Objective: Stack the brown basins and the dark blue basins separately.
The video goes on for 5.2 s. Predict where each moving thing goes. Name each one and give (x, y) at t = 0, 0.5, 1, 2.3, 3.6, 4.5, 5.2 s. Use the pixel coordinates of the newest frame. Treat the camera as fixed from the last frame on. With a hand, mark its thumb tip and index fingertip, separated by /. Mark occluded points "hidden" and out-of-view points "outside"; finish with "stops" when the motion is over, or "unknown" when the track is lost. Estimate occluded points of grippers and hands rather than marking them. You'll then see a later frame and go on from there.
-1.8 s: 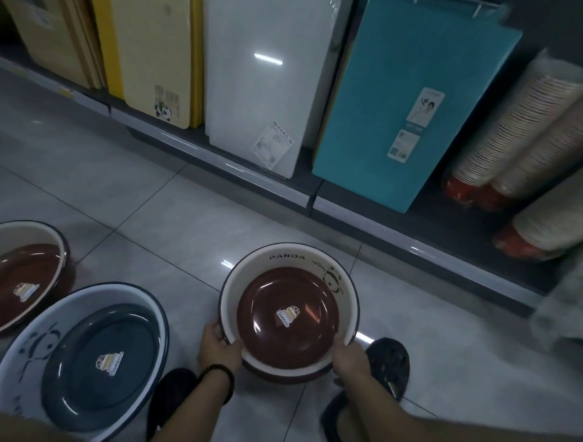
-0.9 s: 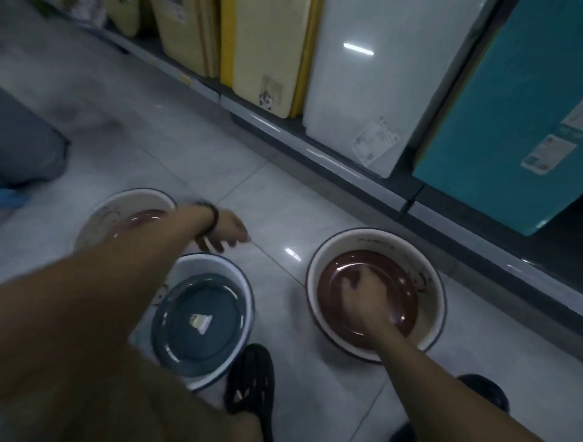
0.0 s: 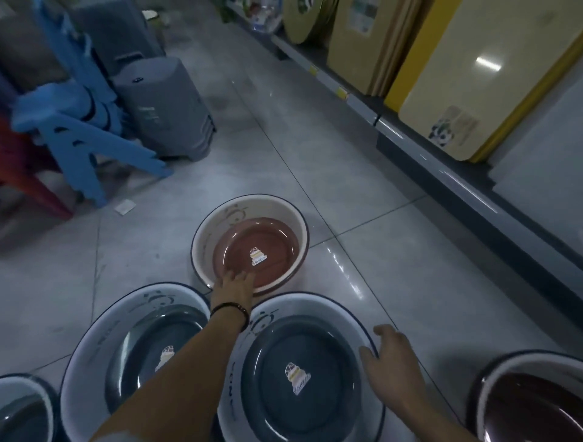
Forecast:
reddish-brown panda basin: (251, 244) (264, 231) outside outside outside stops
dark blue panda basin: (301, 374) (301, 374) (301, 374) (301, 374) (303, 389) (532, 287) outside
left hand: (239, 295)/(251, 279) (245, 268)/(268, 253) (482, 289)/(512, 296) outside/(493, 439) (383, 345)/(370, 343) (581, 425)/(477, 339) outside
right hand: (364, 347)/(375, 329) (392, 331)/(396, 322) outside outside (360, 429)/(371, 428) outside outside

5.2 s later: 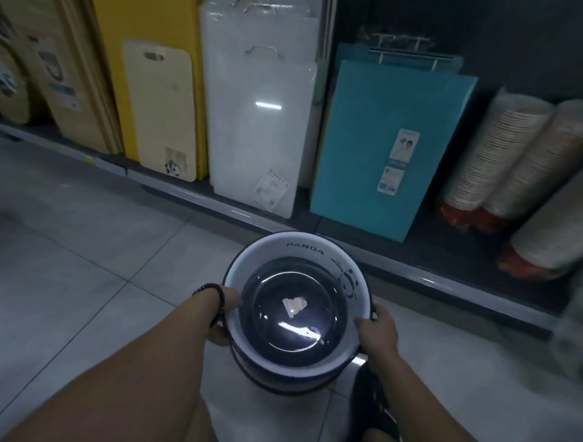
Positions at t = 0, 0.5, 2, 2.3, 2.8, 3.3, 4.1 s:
dark blue panda basin: (297, 304) (290, 323) (263, 304) stops
dark blue panda basin: hidden hidden outside outside outside (34, 308) (289, 278)
left hand: (239, 307)/(233, 319) (261, 318)/(238, 333) outside outside outside outside (212, 273)/(205, 266)
right hand: (357, 321)/(361, 303) (351, 317)/(356, 304) outside outside outside (113, 251)/(118, 242) (354, 279)/(357, 271)

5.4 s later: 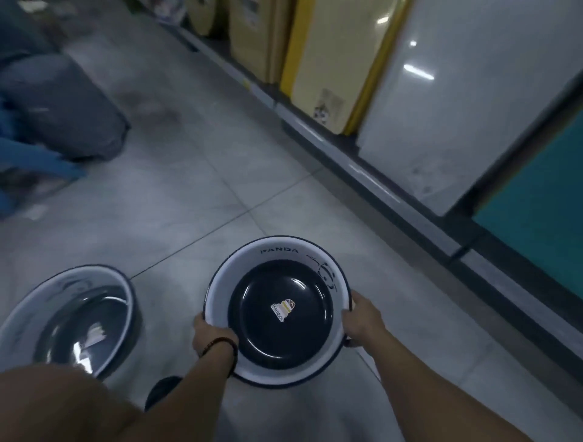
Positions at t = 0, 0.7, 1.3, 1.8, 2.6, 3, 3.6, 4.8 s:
dark blue panda basin: (277, 310) (211, 291) (211, 291) (211, 291) (211, 291) (211, 291) (211, 291) hidden
tan-brown panda basin: hidden hidden outside outside outside outside outside (200, 285)
left hand: (225, 327)/(209, 313) (51, 321)/(59, 330) outside outside outside outside outside/(6, 303) (155, 303)/(143, 304)
right hand: (346, 310)/(337, 295) (223, 287)/(234, 272) outside outside outside outside (103, 242)/(124, 248) (257, 272)/(268, 276)

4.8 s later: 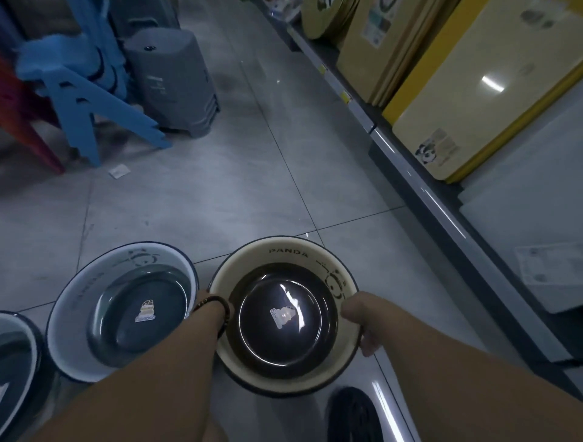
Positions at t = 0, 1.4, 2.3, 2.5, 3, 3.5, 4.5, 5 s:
dark blue panda basin: (123, 310) (126, 305) (240, 245) (274, 276) (285, 307) (285, 310) (289, 294) (289, 294)
tan-brown panda basin: (285, 314) (277, 334) (277, 334) (277, 334) hidden hidden hidden hidden
left hand: (225, 310)/(210, 305) outside (117, 304)/(120, 276) (179, 308)/(180, 302) (230, 347)/(219, 344) (225, 335)/(207, 339) outside outside
right hand: (345, 319)/(351, 324) (154, 331)/(165, 330) (308, 253)/(329, 228) (351, 291)/(357, 274) (339, 313)/(338, 303) (333, 302)/(348, 296) outside outside

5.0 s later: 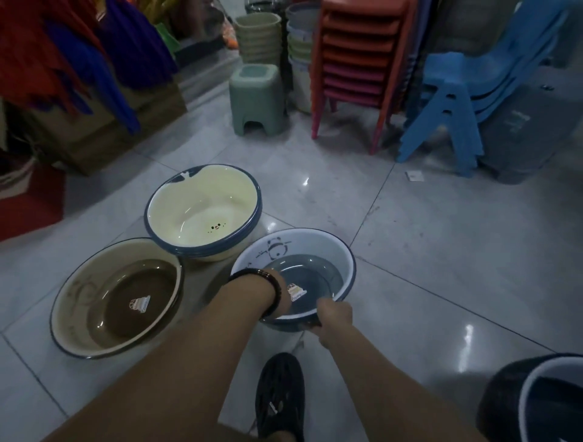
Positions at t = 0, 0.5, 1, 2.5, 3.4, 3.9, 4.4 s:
dark blue panda basin: (294, 275) (414, 243) outside outside hidden hidden hidden
tan-brown panda basin: (117, 297) (117, 297) (117, 297) (117, 297) (117, 297) (125, 298) (122, 338)
left hand: (283, 299)/(277, 295) (426, 310)/(378, 322) outside/(557, 331) (557, 420)/(522, 399) (70, 382)/(74, 359) (117, 374)/(121, 348) (104, 421)/(132, 383)
right hand: (316, 307)/(321, 303) (433, 323)/(455, 325) outside outside (191, 353)/(197, 355) (147, 347)/(148, 352) (144, 362)/(196, 323)

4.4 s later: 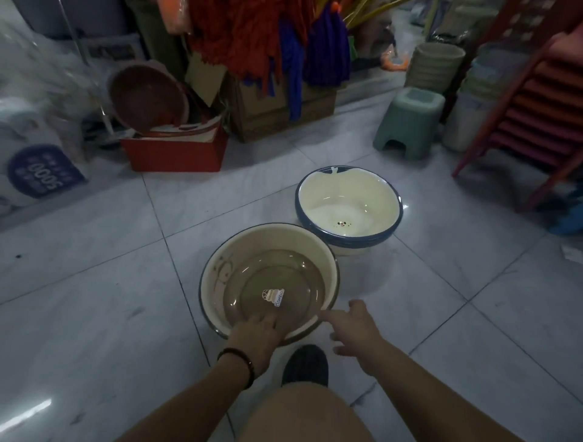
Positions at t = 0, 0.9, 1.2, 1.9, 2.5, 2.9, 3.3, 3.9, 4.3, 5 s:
tan-brown panda basin: (269, 283) outside outside outside outside outside outside outside stops
left hand: (257, 343)/(278, 324) outside outside outside outside outside outside outside outside unknown
right hand: (315, 312)/(347, 301) outside unknown

